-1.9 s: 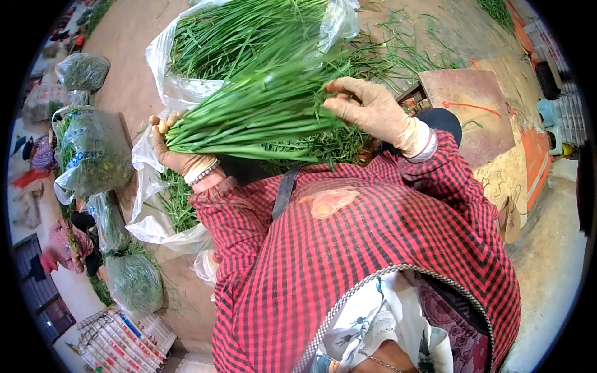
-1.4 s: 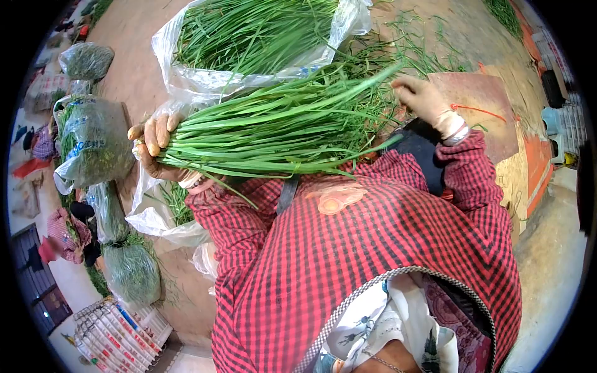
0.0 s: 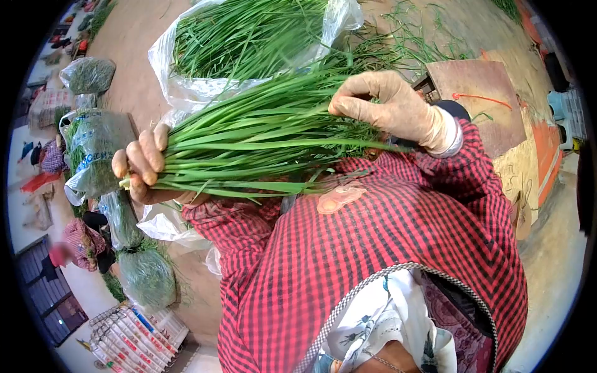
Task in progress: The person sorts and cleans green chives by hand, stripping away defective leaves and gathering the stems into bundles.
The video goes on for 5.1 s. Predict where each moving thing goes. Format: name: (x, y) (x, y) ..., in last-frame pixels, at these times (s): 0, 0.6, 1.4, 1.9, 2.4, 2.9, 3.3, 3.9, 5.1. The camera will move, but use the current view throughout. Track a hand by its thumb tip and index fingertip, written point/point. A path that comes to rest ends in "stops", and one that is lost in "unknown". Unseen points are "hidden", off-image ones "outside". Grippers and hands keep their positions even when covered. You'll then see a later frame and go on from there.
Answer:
bunch of green chives: (257, 142) (253, 151) (274, 128) (278, 139) (267, 150) (265, 131) (292, 132) (496, 72) (471, 103)
left hand: (131, 185)/(120, 175) (139, 191)/(125, 183) (169, 142)/(161, 118) (132, 173)/(122, 165) (137, 179)/(128, 169) (217, 117)/(218, 97) (254, 110)/(260, 96) (397, 12)/outside (377, 63)/(381, 72)
right hand: (339, 106)/(337, 107) (312, 104)/(302, 116) (373, 64)/(365, 54) (399, 66)/(393, 85) (329, 132)/(321, 110) (366, 108)/(360, 99) (403, 84)/(395, 77) (351, 111)/(348, 8) (529, 109)/(525, 104)

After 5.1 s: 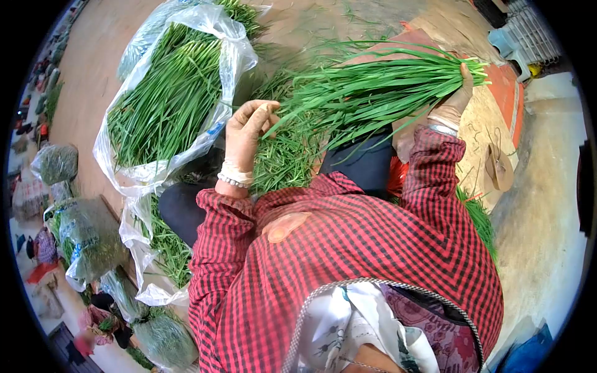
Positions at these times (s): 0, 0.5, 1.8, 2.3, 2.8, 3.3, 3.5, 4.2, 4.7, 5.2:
bunch of green chives: (387, 91) (465, 115) (418, 95) (416, 92) (414, 106) (359, 68) stops
bunch of green chives: hidden hidden (158, 103) (162, 91) (173, 76) (149, 77) (151, 80) (138, 113) (92, 202) (232, 120)
left hand: (266, 104)/(278, 106) (230, 125)/(238, 125) (214, 86)/(184, 57) (209, 81)/(180, 53) (168, 75)/(151, 67) (149, 85)/(128, 79) (161, 81)/(133, 77) (153, 99)/(140, 93) (42, 232)/(38, 205) (229, 88)/(244, 77)
right hand: (458, 66)/(454, 62) (487, 55)/(478, 51) (398, 81)/(417, 70) (397, 81)/(415, 68) (402, 79)/(420, 60) (163, 54)/(182, 33) (148, 46)/(159, 33) (123, 120)/(121, 88) (150, 70)/(164, 60) (270, 123)/(261, 88)

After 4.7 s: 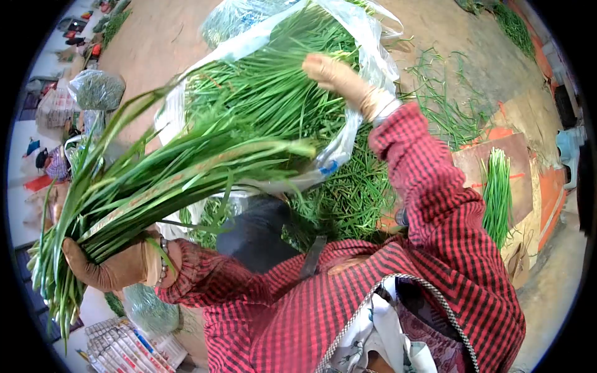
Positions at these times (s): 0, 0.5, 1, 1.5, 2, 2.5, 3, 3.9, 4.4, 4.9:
bunch of green chives: (154, 191) (412, 205) (399, 172) (405, 173) (419, 199) (372, 235) (348, 242) (358, 262) (357, 276) (340, 245)
left hand: (73, 238)/(68, 188) (394, 147)/(409, 142) (424, 172)/(433, 167) (402, 159)/(417, 167) (416, 227)/(419, 214) (352, 291)/(358, 261) (336, 307)/(339, 276) (330, 308)/(341, 272) (322, 307)/(345, 280) (292, 289)/(321, 266)
right hand: (305, 65)/(306, 53) (423, 208)/(416, 159) (410, 182)/(418, 159) (419, 191)/(424, 173) (423, 196)/(410, 181) (450, 139)/(438, 139) (453, 171)/(451, 151) (433, 167)/(434, 154) (401, 265)/(396, 252) (438, 212)/(432, 179)

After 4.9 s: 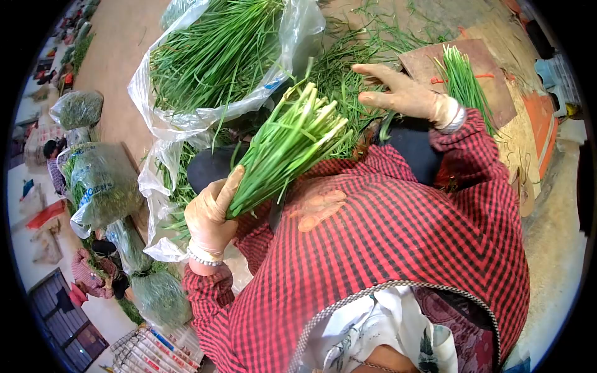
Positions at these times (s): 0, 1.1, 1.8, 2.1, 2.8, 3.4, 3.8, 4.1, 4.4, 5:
bunch of green chives: (275, 157) (285, 166) (280, 161) (290, 167) (286, 144) (292, 150) (302, 153) (297, 150) (295, 137) (284, 129)
left hand: (230, 208)/(242, 169) (238, 192)/(252, 176) (235, 188)/(247, 171) (242, 185)/(261, 165) (249, 182)/(260, 145) (262, 186)/(260, 145) (268, 189)/(273, 148) (265, 191)/(258, 150) (278, 193)/(274, 160) (282, 178)/(289, 158)
right hand: (364, 93)/(358, 72) (357, 80)/(354, 90) (369, 64)/(368, 58) (321, 122)/(306, 111) (325, 122)/(334, 106) (380, 59)/(374, 63) (333, 102)/(317, 85) (372, 61)/(369, 49) (351, 67)/(342, 57) (364, 47)/(356, 37)

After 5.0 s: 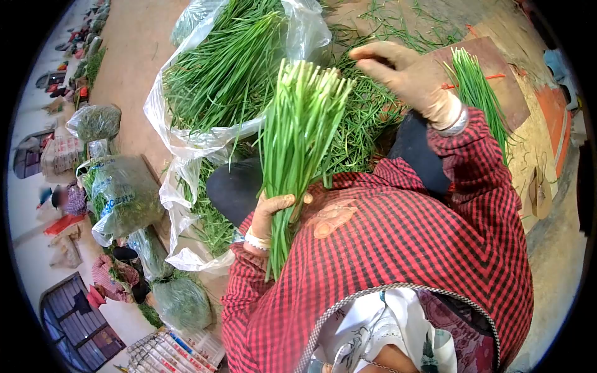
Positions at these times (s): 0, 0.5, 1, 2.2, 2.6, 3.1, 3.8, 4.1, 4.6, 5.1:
bunch of green chives: (294, 149) (306, 150) (310, 151) (312, 152) (321, 153) (312, 153) (322, 163) (314, 151) (298, 145) (297, 150)
left hand: (293, 196)/(300, 176) (310, 201)/(310, 181) (313, 202)/(313, 181) (315, 206)/(313, 185) (316, 208)/(315, 185) (312, 205)/(309, 183) (318, 206)/(316, 182) (307, 204)/(313, 179) (304, 198)/(311, 174) (299, 205)/(305, 185)
right hand: (364, 65)/(356, 54) (320, 79)/(328, 66) (326, 79)/(323, 77) (346, 94)/(345, 81) (361, 74)/(357, 65) (338, 99)/(343, 95) (307, 132)/(307, 120) (373, 25)/(357, 28) (330, 116)/(341, 115) (389, 49)/(393, 42)

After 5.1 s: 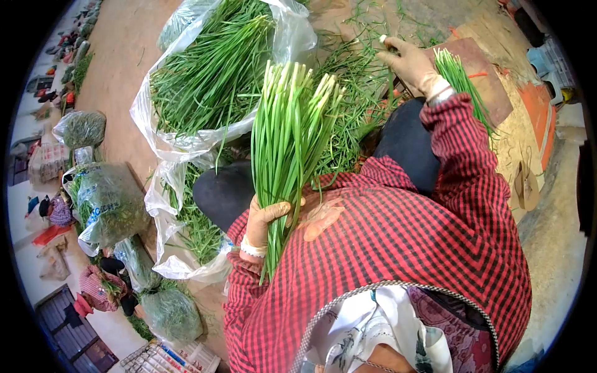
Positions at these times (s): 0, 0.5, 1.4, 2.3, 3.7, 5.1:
bunch of green chives: (285, 149) (293, 146) (314, 159) (384, 76) (316, 127) (288, 113)
left hand: (289, 205)/(293, 185) (298, 201)/(296, 178) (305, 212)/(302, 186) (371, 147)/(372, 93) (280, 38)/(271, 31) (260, 18)/outside
right hand: (374, 50)/(378, 43) (323, 98)/(315, 86) (323, 89)/(321, 86) (386, 67)/(362, 59) (334, 108)/(334, 88) (329, 99)/(330, 110)

